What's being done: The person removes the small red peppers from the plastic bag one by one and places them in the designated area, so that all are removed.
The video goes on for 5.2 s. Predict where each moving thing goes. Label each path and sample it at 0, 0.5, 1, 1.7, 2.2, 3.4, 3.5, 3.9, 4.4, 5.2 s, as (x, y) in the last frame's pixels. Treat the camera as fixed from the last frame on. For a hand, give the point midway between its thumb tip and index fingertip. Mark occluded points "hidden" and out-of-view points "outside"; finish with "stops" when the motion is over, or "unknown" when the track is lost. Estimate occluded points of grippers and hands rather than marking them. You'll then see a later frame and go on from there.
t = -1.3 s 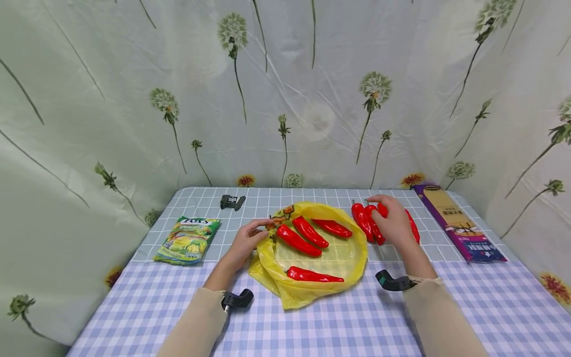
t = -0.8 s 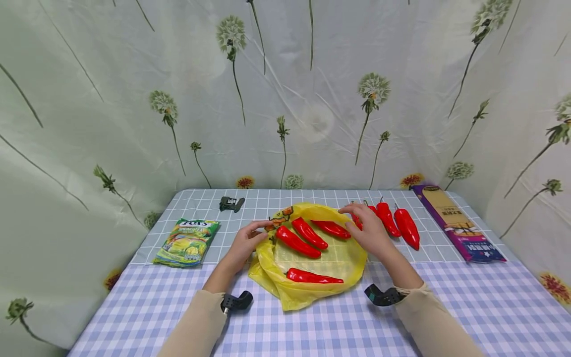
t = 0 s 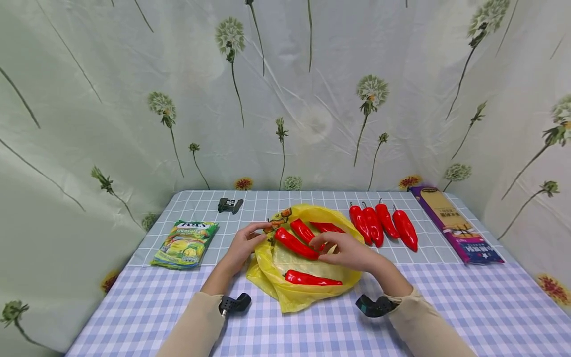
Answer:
red pepper: (310, 279) (310, 279) (308, 280) (316, 275) (321, 251) (369, 203) (372, 202) (386, 205) (403, 209) (422, 213)
right hand: (312, 255) (304, 274) (305, 281) (311, 275) (317, 251) (367, 200) (371, 198) (388, 196) (406, 198) (426, 208)

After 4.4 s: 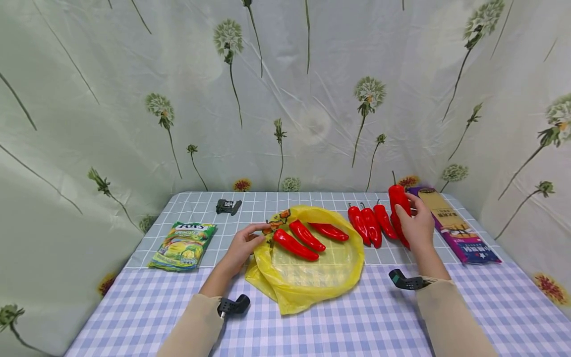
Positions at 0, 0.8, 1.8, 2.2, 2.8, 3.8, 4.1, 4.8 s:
red pepper: (401, 209) (420, 213) (415, 223) (413, 221) (413, 226) stops
right hand: (404, 198) (424, 209) (418, 222) (414, 221) (407, 216) (375, 214) (359, 216) (326, 223)

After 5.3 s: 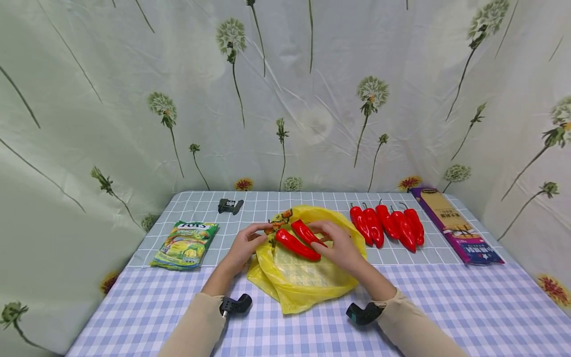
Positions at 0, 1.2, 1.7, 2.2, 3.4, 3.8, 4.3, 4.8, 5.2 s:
red pepper: (297, 246) (294, 249) (294, 255) (294, 258) (295, 256) (296, 257) (292, 267) (309, 252) (329, 246)
right hand: (307, 236) (294, 261) (295, 267) (298, 270) (300, 260) (302, 259) (290, 268) (304, 245) (327, 240)

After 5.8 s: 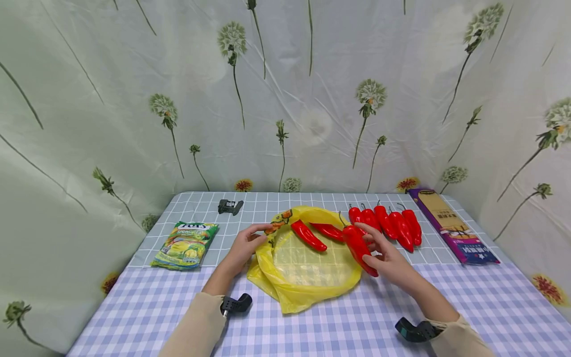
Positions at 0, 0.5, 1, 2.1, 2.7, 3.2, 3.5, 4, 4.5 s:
red pepper: (360, 249) (377, 259) (381, 269) stops
right hand: (356, 243) (371, 247) (374, 255) (370, 240) (336, 234) (310, 237) (302, 236) (299, 240) (301, 249)

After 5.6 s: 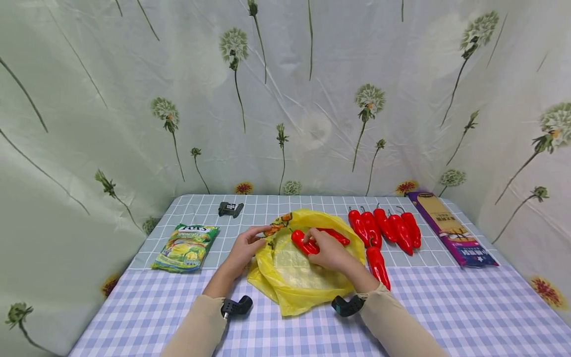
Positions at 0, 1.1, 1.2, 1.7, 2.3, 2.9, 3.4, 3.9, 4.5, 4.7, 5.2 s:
red pepper: (306, 244) (333, 244) (336, 244) (358, 245) (381, 244) (394, 254) (397, 266) stops
right hand: (305, 252) (329, 245) (332, 244) (350, 241) (375, 234) (387, 241) (392, 254) (390, 255) (388, 246) (383, 239) (358, 236)

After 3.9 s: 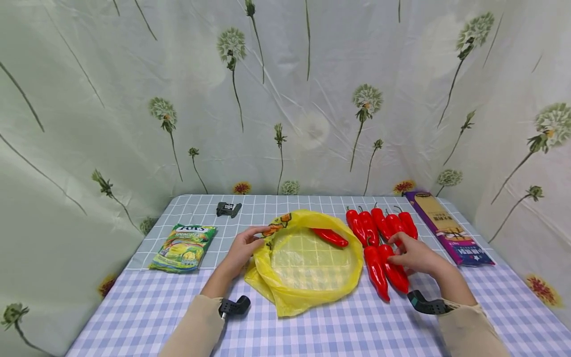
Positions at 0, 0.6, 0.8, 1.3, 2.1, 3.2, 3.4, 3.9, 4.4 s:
red pepper: (331, 237) (331, 237) (331, 237) (331, 237) (327, 237) (324, 240) (321, 242) (318, 246) (315, 253)
right hand: (388, 254) (386, 246) (381, 238) (356, 235) (320, 241) (319, 248) (317, 253) (316, 259) (315, 260)

